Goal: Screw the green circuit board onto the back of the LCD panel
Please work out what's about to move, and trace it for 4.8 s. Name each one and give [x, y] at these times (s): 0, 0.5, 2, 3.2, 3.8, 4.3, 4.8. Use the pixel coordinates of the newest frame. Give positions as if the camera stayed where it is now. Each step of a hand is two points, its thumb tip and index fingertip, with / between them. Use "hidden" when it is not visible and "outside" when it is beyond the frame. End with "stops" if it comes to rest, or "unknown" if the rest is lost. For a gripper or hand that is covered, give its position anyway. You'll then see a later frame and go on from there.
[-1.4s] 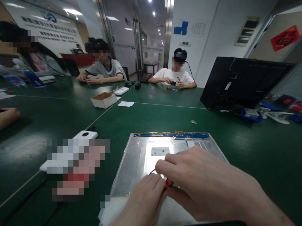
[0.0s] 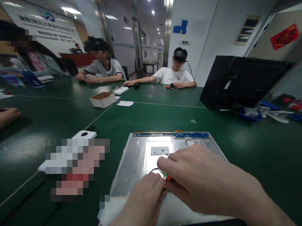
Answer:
orange and black screwdriver: [168, 178] [179, 165] [186, 151] [189, 135] [189, 137] [188, 137] [191, 134]
left hand: [162, 189]/[167, 190] [164, 193]/[169, 191] [139, 185]/[142, 160] [176, 152]/[177, 153] [187, 159]/[187, 160] [188, 160]/[188, 161] [188, 158]/[187, 159]
right hand: [170, 184]/[170, 182] [177, 171]/[178, 169] [192, 155]/[185, 152] [194, 138]/[188, 136] [191, 139]/[186, 136] [190, 140]/[185, 137] [191, 137]/[194, 135]

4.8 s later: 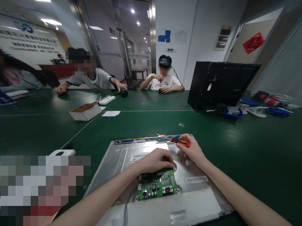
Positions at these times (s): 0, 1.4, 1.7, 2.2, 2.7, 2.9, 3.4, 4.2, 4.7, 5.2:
orange and black screwdriver: [176, 141] [185, 143] [185, 140] [183, 147] [181, 148] [179, 150] [178, 149] stops
right hand: [176, 144]/[179, 141] [191, 129]/[190, 129] [185, 136]/[190, 125] [182, 149]/[190, 129] [181, 150]/[187, 130] [180, 152]/[184, 133] [179, 153]/[182, 134] [178, 154]/[182, 138] [178, 156]/[180, 137] [177, 156]/[180, 139]

